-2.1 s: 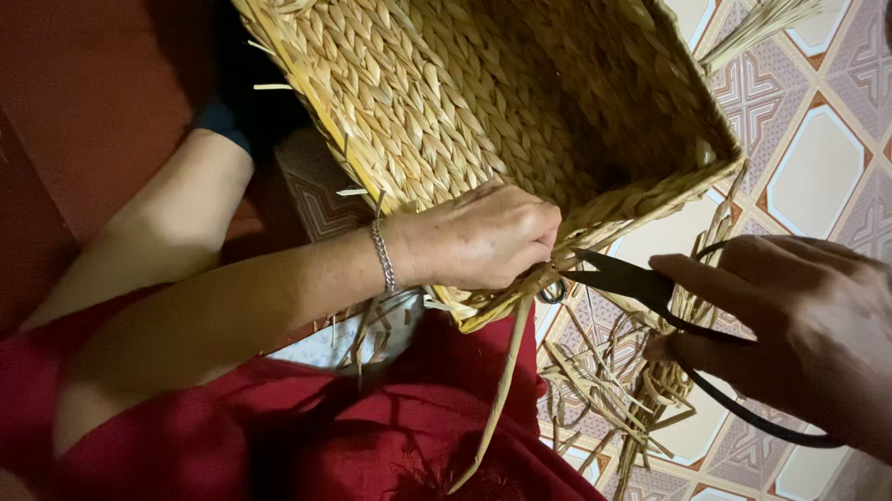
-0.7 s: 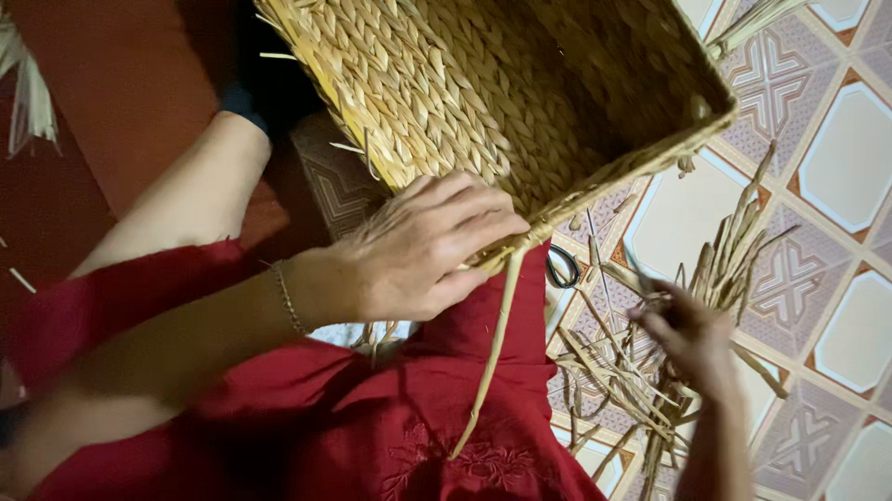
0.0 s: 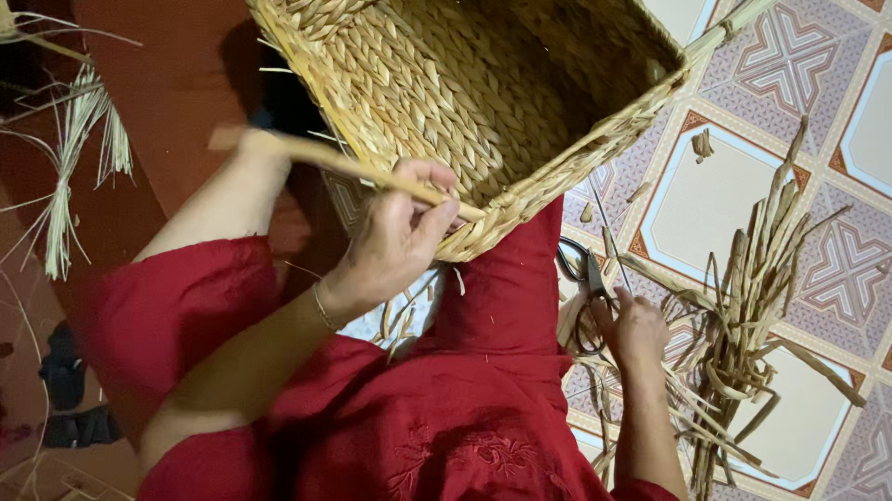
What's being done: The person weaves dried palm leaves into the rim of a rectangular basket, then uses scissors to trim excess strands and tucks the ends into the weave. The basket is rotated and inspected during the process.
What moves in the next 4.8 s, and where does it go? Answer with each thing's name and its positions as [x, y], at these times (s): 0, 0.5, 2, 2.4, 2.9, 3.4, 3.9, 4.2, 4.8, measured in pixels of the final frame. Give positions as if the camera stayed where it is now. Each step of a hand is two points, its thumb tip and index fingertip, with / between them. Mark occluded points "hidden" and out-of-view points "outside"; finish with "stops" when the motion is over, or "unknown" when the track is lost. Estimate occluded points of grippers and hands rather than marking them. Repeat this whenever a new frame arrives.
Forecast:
dried palm leaf strand: [348, 167] [385, 120] [416, 195] [431, 203] [433, 202] [434, 199] [445, 209] [465, 244] [483, 280]
left hand: [449, 208]/[446, 183] [396, 105]/[284, 13] [447, 233]/[452, 212] [459, 238]/[457, 220] [456, 227]/[465, 210] [454, 229]/[455, 223] [450, 229]/[463, 218] [438, 231]/[463, 213] [454, 242]/[459, 187]
right hand: [593, 307]/[615, 288] [492, 268]/[490, 248] [475, 259]/[463, 235] [478, 251]/[468, 234] [461, 240]/[479, 233] [464, 242]/[477, 241] [479, 262]/[490, 266] [507, 303]/[514, 305] [540, 340]/[554, 329]

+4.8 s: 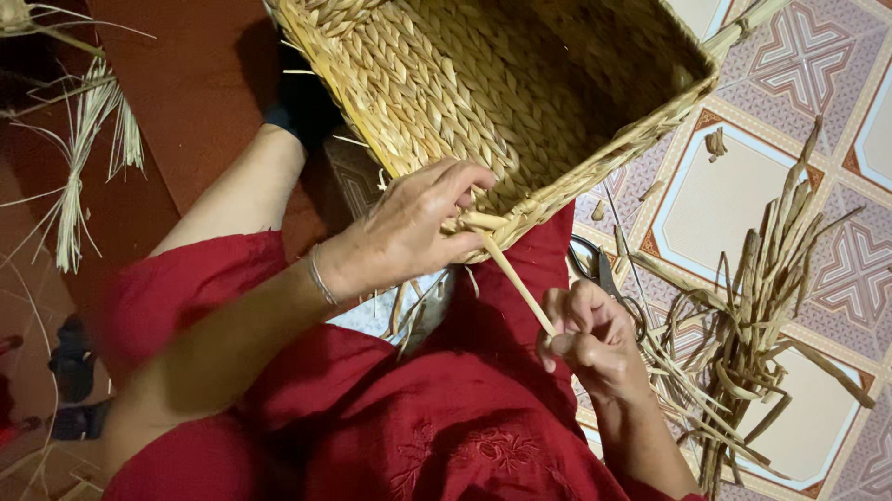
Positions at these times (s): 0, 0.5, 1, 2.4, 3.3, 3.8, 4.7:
rectangular woven basket: [491, 86] [490, 90] [487, 84] [505, 46] [506, 51] [504, 45] [499, 49]
dried palm leaf strand: [513, 278] [535, 310] [519, 327] [447, 47] [459, 81] [453, 94] [479, 148]
left hand: [484, 239]/[490, 182] [468, 240]/[477, 224] [471, 236]/[476, 215] [485, 132]/[472, 158] [467, 89]/outside [433, 55]/[435, 41] [483, 175]/[492, 155]
right hand: [570, 341]/[584, 330] [605, 390]/[616, 384] [516, 288]/[504, 306] [510, 181]/[560, 125] [529, 197]/[573, 172] [505, 217]/[515, 197] [513, 218]/[508, 195]

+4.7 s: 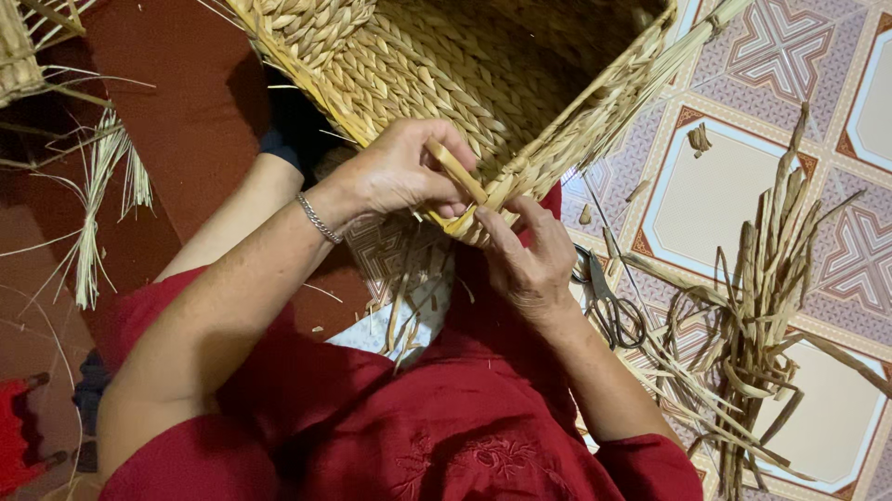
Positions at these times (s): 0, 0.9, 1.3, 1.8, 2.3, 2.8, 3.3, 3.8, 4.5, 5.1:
dried palm leaf strand: [452, 164] [462, 175] [461, 177] [501, 247] [527, 271] [516, 287] [494, 293] [408, 218] [435, 164] [444, 188]
left hand: [458, 190]/[465, 170] [469, 213]/[473, 195] [471, 209]/[472, 183] [464, 215]/[473, 202] [476, 244]/[472, 206] [477, 230]/[471, 206] [470, 221]/[466, 222] [454, 209]/[457, 179] [400, 157]/[414, 108] [453, 204]/[469, 182]
right hand: [493, 231]/[482, 207] [499, 230]/[488, 205] [484, 221]/[495, 215] [544, 288]/[546, 292] [582, 323]/[581, 330] [515, 272]/[510, 285] [488, 281]/[498, 297] [481, 273]/[478, 276] [473, 242]/[472, 219] [466, 237]/[475, 217]

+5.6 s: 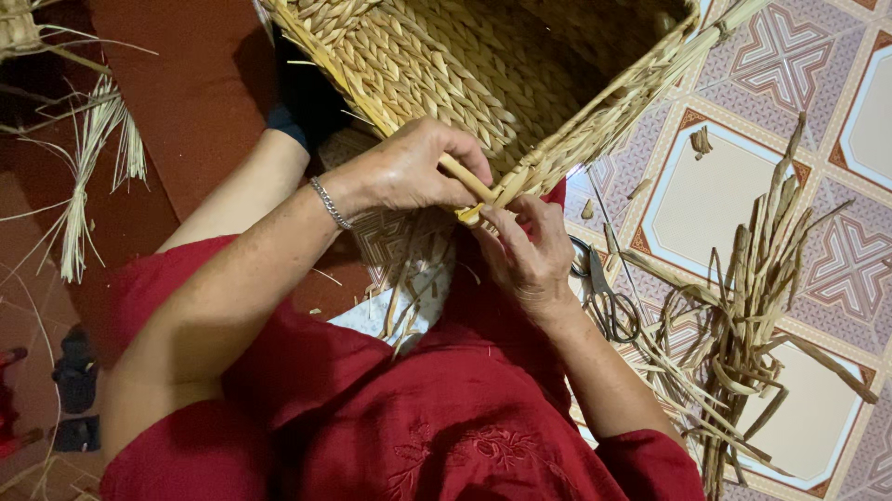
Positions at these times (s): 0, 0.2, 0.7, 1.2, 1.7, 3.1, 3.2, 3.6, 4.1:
dried palm leaf strand: [463, 175] [468, 175] [464, 179] [480, 203] [517, 254] [451, 178] [450, 177] [457, 172] [467, 182]
left hand: [473, 202]/[480, 184] [480, 203]/[482, 183] [472, 205]/[488, 180] [469, 200]/[475, 187] [483, 234]/[479, 198] [424, 172]/[441, 148] [418, 161]/[433, 148] [441, 148]/[448, 138] [462, 180]/[466, 173]
right hand: [477, 223]/[490, 203] [474, 222]/[490, 203] [479, 215]/[497, 204] [517, 246]/[518, 250] [566, 294]/[561, 301] [473, 235]/[478, 213] [472, 229]/[479, 212] [477, 222]/[482, 209] [477, 218]/[491, 209]

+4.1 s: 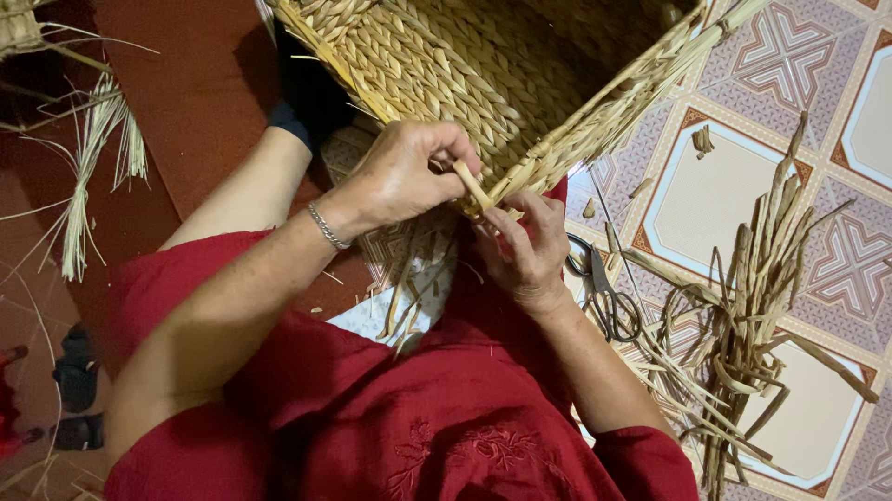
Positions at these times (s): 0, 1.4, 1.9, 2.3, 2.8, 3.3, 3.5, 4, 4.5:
rectangular woven basket: [488, 61] [482, 57] [482, 62] [478, 57] [483, 60] [495, 41] [501, 38] [493, 45] [489, 51]
dried palm leaf strand: [470, 181] [470, 193] [482, 240] [488, 249] [486, 232] [541, 217] [539, 231] [510, 194] [509, 186]
left hand: [465, 179]/[469, 172] [465, 197]/[475, 191] [477, 219]/[465, 201] [459, 208]/[466, 202] [470, 227]/[460, 196] [531, 199]/[517, 169] [530, 207]/[540, 149] [513, 186]/[515, 190] [491, 153]/[494, 158]
right hand: [479, 217]/[494, 208] [485, 220]/[493, 223] [499, 267]/[505, 262] [508, 279]/[510, 272] [491, 243]/[490, 250] [545, 225]/[548, 252] [542, 240]/[544, 263] [528, 238]/[533, 248] [508, 213]/[546, 196]

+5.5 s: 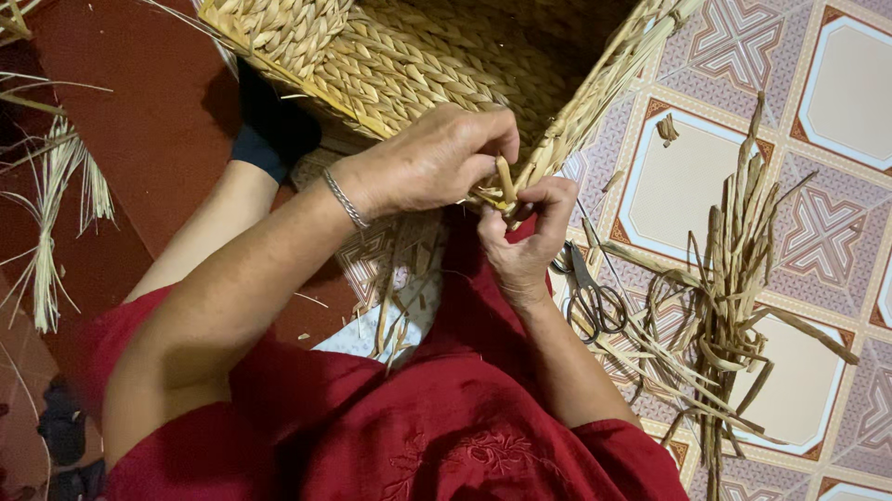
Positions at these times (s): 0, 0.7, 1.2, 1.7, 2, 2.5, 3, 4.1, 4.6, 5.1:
dried palm leaf strand: [505, 177] [501, 178] [503, 180] [505, 177] [504, 178] [507, 183] [502, 187] [499, 247] [495, 234] [501, 241]
left hand: [499, 166]/[505, 151] [487, 182]/[495, 167] [489, 193]/[497, 172] [498, 175]/[501, 165] [501, 175]/[502, 160] [495, 206]/[502, 188] [484, 205]/[500, 195] [479, 210]/[485, 191] [487, 210]/[481, 199] [486, 213]/[477, 198]
right hand: [497, 208]/[525, 195] [492, 208]/[528, 196] [495, 209]/[532, 197] [496, 211]/[533, 199] [495, 211]/[532, 201] [492, 212]/[532, 201] [491, 215]/[530, 209] [501, 272]/[517, 276] [498, 246]/[498, 262] [505, 256]/[506, 283]

